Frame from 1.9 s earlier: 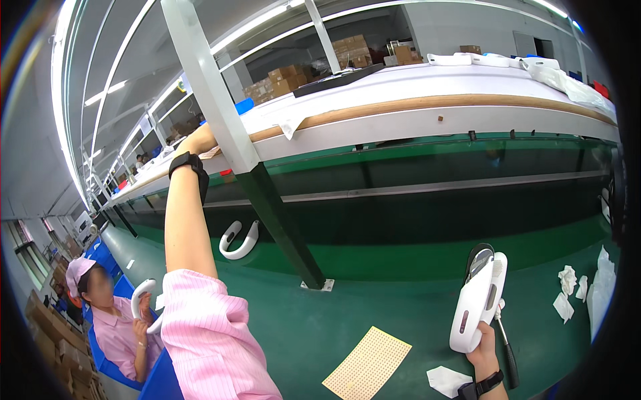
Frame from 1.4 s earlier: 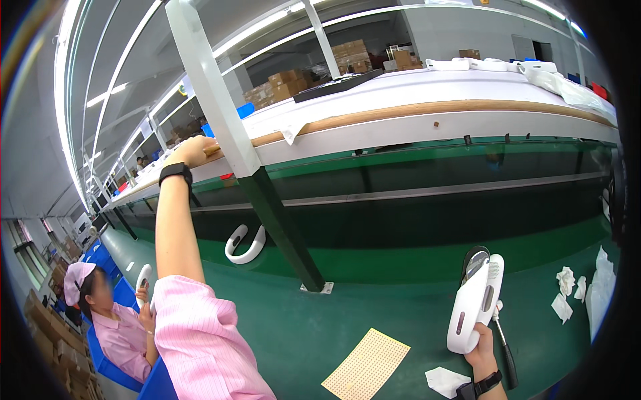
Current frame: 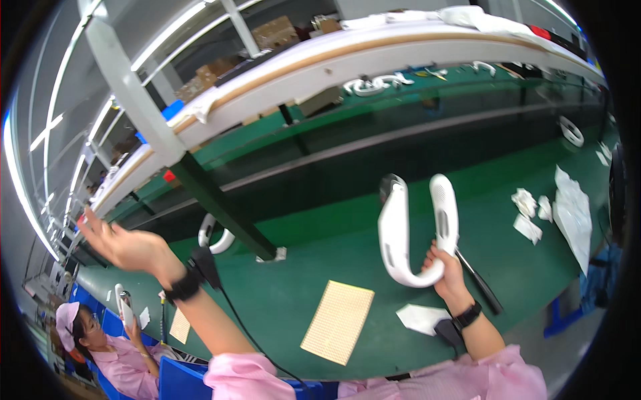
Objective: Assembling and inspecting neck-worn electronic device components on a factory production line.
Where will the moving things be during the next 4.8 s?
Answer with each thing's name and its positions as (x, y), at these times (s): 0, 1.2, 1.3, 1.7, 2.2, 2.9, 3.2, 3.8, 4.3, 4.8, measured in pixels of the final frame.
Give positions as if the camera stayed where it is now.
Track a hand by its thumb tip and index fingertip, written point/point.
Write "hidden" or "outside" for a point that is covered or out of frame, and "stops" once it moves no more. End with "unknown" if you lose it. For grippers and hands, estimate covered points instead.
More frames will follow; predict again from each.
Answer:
white U-shaped neck fan: (413, 279) (391, 319) (391, 319) (390, 313) (388, 304) (408, 311) (407, 320) (395, 328) stops
black-handled hammer with wrapped head: (471, 272) (471, 272) (471, 272) (471, 272) (471, 272) (511, 277) (540, 347) (455, 338) (469, 330) (469, 324)
left hand: (101, 225)/(82, 218) (329, 277)/(353, 278) (327, 278)/(353, 280) (316, 281)/(350, 275) (338, 327)/(352, 286) (401, 316)/(385, 289) (395, 317)/(386, 305) (386, 330)/(377, 323) (392, 330)/(384, 323) (390, 327)/(382, 321)
right hand: (435, 249)/(433, 242) (431, 262)/(416, 263) (431, 263)/(417, 264) (433, 264)/(421, 256) (430, 277)/(426, 264) (513, 294)/(517, 276) (527, 372)/(536, 342) (468, 351)/(458, 330) (480, 346)/(478, 320) (478, 346)/(472, 318)

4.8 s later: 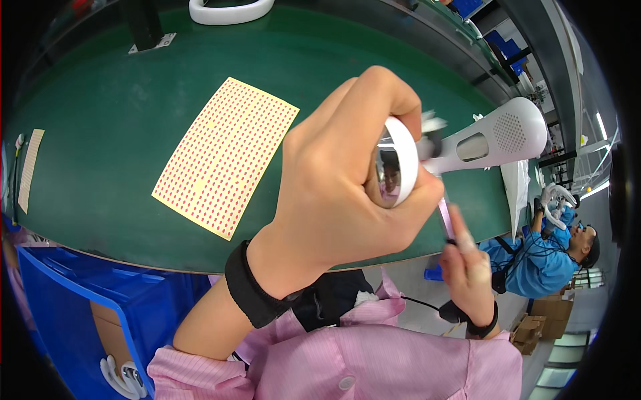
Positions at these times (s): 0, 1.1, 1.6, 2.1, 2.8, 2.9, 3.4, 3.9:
white U-shaped neck fan: (443, 158) (470, 158) (464, 164) (464, 178) (466, 181) (463, 177) (447, 183) (470, 199)
black-handled hammer with wrapped head: (446, 218) (474, 212) (452, 204) (425, 222) (418, 222) (433, 219) (493, 234) (458, 133)
left hand: (401, 160)/(410, 129) (428, 151)/(431, 125) (425, 153)/(434, 125) (431, 158)/(438, 130) (438, 141)/(439, 113) (422, 148)/(422, 120) (422, 132)/(414, 104) (317, 243)/(219, 188)
right hand: (447, 255)/(449, 211) (459, 257)/(478, 214) (456, 245)/(458, 200) (425, 247)/(431, 208) (427, 266)/(431, 226) (441, 271)/(446, 229) (487, 274)/(498, 235) (455, 190)/(463, 168)

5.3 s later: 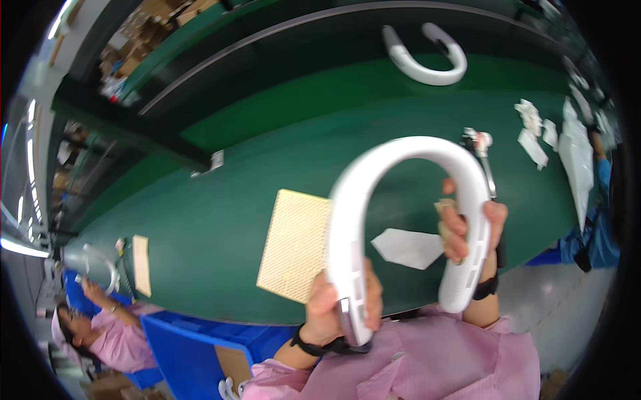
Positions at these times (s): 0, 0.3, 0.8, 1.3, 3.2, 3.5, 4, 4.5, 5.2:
white U-shaped neck fan: (411, 148) (403, 151) (391, 152) (395, 118) (450, 236) stops
left hand: (331, 288)/(366, 274) (281, 268)/(321, 272) (271, 276)/(307, 278) (303, 247)/(332, 218) (372, 304)/(381, 282) (377, 306)/(380, 285) (381, 309)/(376, 289) (377, 310)/(379, 288) (376, 310)/(381, 287)
right hand: (491, 200)/(444, 184) (496, 254)/(429, 193) (458, 290)/(432, 208) (476, 281)/(435, 205) (406, 305)/(394, 285) (402, 305)/(394, 283) (408, 308)/(402, 290) stops

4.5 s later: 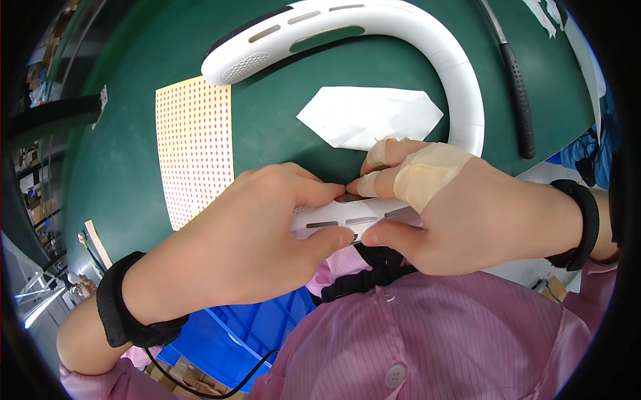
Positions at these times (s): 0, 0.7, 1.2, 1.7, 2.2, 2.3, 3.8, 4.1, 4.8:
white U-shaped neck fan: (464, 95) (464, 94) (447, 83) (496, 208) (348, 262) (356, 302) (285, 249) (318, 286) (319, 278)
left hand: (339, 245)/(339, 200) (335, 247)/(343, 198) (331, 252)/(342, 196) (313, 291)/(347, 275) (86, 271)/(101, 149) (81, 285)/(97, 169) (231, 102)/(263, 65) (65, 262)/(68, 172) (95, 240)/(124, 257)
right hand: (399, 233)/(381, 200) (397, 228)/(379, 194) (406, 240)/(390, 203) (522, 140)/(498, 28) unknown

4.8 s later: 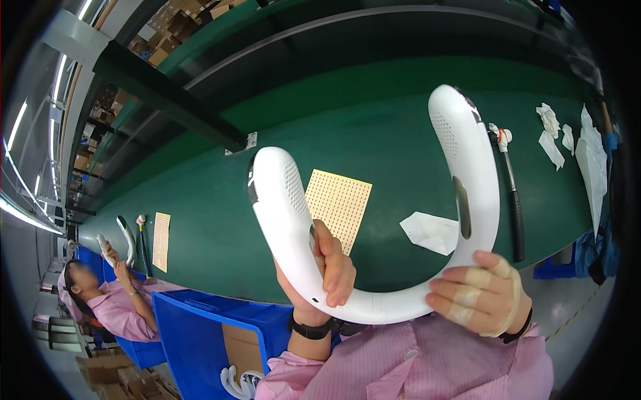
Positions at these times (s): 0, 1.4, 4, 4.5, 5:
white U-shaped neck fan: (391, 306) (409, 254) (465, 72) stops
white U-shaped neck fan: hidden hidden outside (289, 382) (249, 399)
left hand: (278, 233)/(317, 249) (304, 321)/(368, 303) (277, 378)/(266, 374) (288, 384)/(280, 380) (227, 399)/(220, 395)
right hand: (451, 300)/(440, 295) (480, 237)/(499, 203) unknown

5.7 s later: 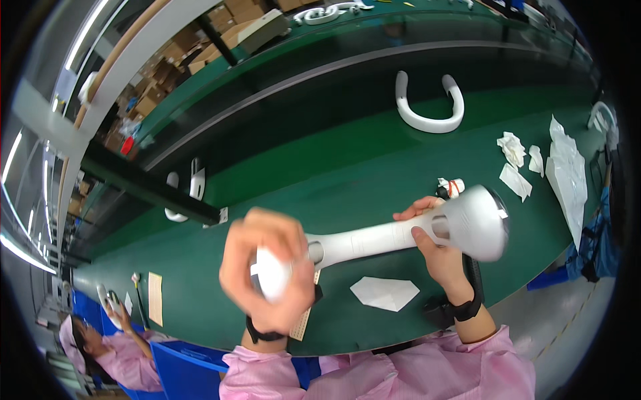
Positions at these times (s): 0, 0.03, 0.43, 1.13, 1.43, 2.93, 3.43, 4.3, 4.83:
white U-shaped neck fan: (366, 241) (368, 234) (394, 214) (408, 194) (373, 195) (382, 307) (360, 333) (354, 309) (346, 314)
left hand: (307, 260)/(283, 254) (316, 270)/(290, 266) (375, 355)/(357, 370) (339, 354)/(315, 329) (239, 330)/(252, 275) (361, 286)/(351, 197) (267, 235)/(305, 176) (297, 239)/(283, 163) (315, 252)/(281, 185)
right hand: (412, 232)/(415, 204) (416, 229)/(419, 202) (409, 235)/(426, 196) (431, 234)/(440, 208) (415, 238)/(423, 207) (422, 213)/(393, 220) (454, 247)/(404, 216) (460, 241)/(420, 207) (458, 248)/(416, 208)

